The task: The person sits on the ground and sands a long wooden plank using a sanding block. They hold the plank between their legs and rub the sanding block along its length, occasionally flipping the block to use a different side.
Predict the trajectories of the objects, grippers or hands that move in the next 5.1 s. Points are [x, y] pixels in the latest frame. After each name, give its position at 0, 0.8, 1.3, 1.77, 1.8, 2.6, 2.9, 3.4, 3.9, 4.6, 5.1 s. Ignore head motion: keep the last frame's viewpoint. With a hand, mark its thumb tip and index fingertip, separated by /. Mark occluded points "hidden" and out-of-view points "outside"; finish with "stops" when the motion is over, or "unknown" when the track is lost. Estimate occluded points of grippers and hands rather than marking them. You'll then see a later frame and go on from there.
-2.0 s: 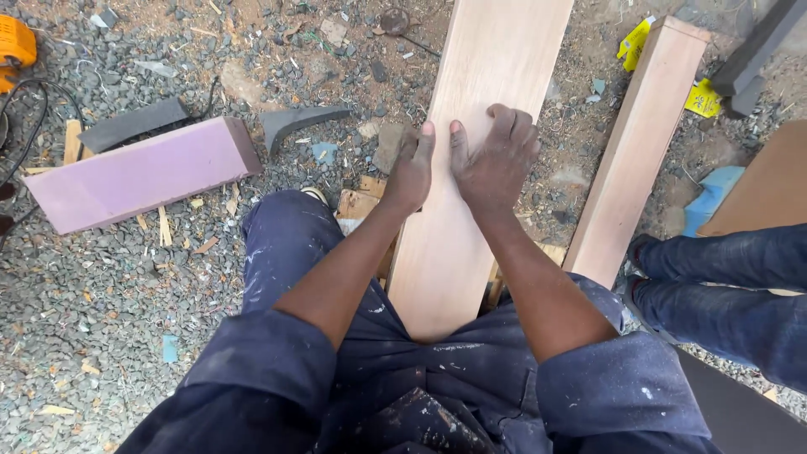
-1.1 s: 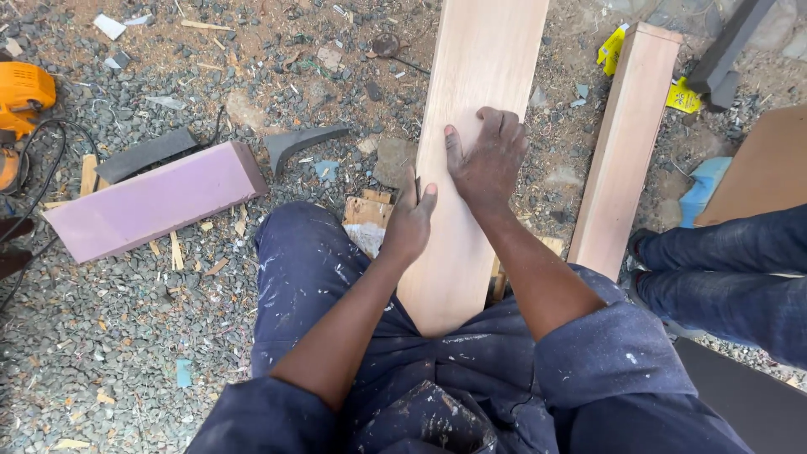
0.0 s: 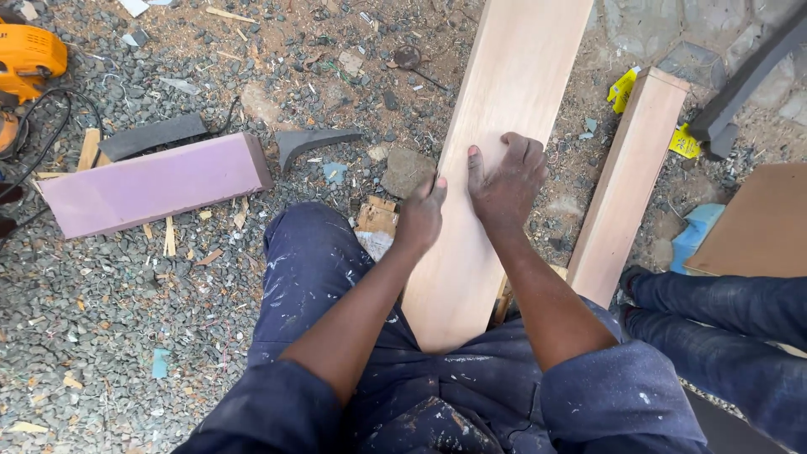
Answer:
folded grey and teal sandpaper: [432, 184] [441, 141] [444, 139] [439, 167] [441, 165] [436, 190] [434, 209] [426, 229] [443, 172] [425, 156] [443, 148]
left hand: [437, 176]/[431, 172] [445, 139]/[464, 151] [451, 122]/[446, 133] [454, 151]/[432, 148] [455, 154]/[432, 150] [447, 187]/[434, 178] [446, 209]/[436, 211] [428, 254]/[421, 233] [440, 183]/[443, 173] [413, 141]/[427, 163] [434, 123]/[461, 144]

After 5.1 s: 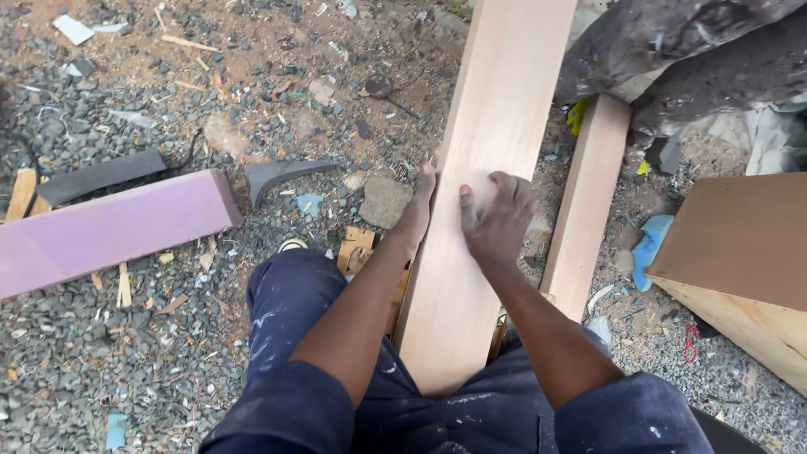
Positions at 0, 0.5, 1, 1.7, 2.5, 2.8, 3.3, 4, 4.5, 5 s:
folded grey and teal sandpaper: [431, 184] [431, 195] [428, 211] [419, 283] [432, 300] [451, 298] [465, 290] [485, 281] [455, 268] [457, 182]
left hand: [426, 161]/[446, 179] [423, 180]/[442, 192] [457, 213]/[422, 202] [436, 264]/[425, 266] [456, 298]/[433, 267] [450, 293]/[444, 275] [461, 283]/[458, 258] [405, 254]/[412, 256] [369, 203]/[375, 195] [353, 211]/[359, 204]
right hand: [464, 186]/[490, 178] [465, 190]/[494, 180] [465, 190]/[495, 180] [442, 283]/[444, 266] [440, 308]/[444, 279] [468, 288]/[469, 266] [459, 293]/[480, 265] [481, 272]/[490, 263] [468, 291]/[447, 265] [436, 233]/[427, 234]

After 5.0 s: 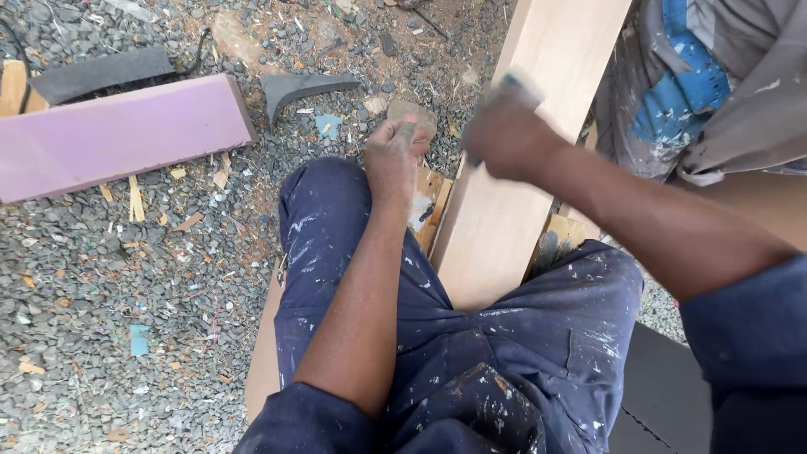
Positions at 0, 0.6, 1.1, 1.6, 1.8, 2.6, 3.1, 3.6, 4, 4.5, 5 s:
folded grey and teal sandpaper: [514, 96] [503, 151] stops
left hand: [410, 125]/[413, 121] [440, 177]/[447, 164] [446, 172]/[446, 169] [440, 168]/[446, 173] [441, 170]/[446, 171] [433, 176]/[431, 174] [435, 172]/[435, 182] [431, 188]/[423, 191] [412, 134]/[411, 110] [445, 175]/[446, 183] [440, 171]/[432, 177]
right hand: [488, 150]/[479, 152] [480, 171]/[508, 149] stops

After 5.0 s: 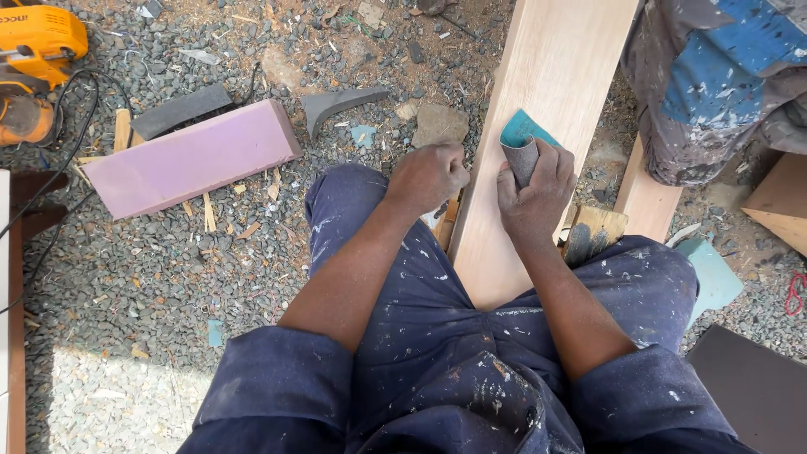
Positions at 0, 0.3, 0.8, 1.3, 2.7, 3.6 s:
folded grey and teal sandpaper: [525, 144] [525, 144] [525, 144] [525, 144] [460, 187] [461, 179]
left hand: [458, 170]/[449, 177] [469, 148]/[489, 123] [477, 140]/[485, 135] [472, 144]/[478, 151] [466, 205]/[460, 204] [469, 192]/[467, 196]
right hand: [506, 167]/[532, 141] [505, 167]/[533, 143] [506, 166]/[531, 141] [507, 166]/[532, 142] [532, 134]/[530, 123] [514, 131]/[520, 121]

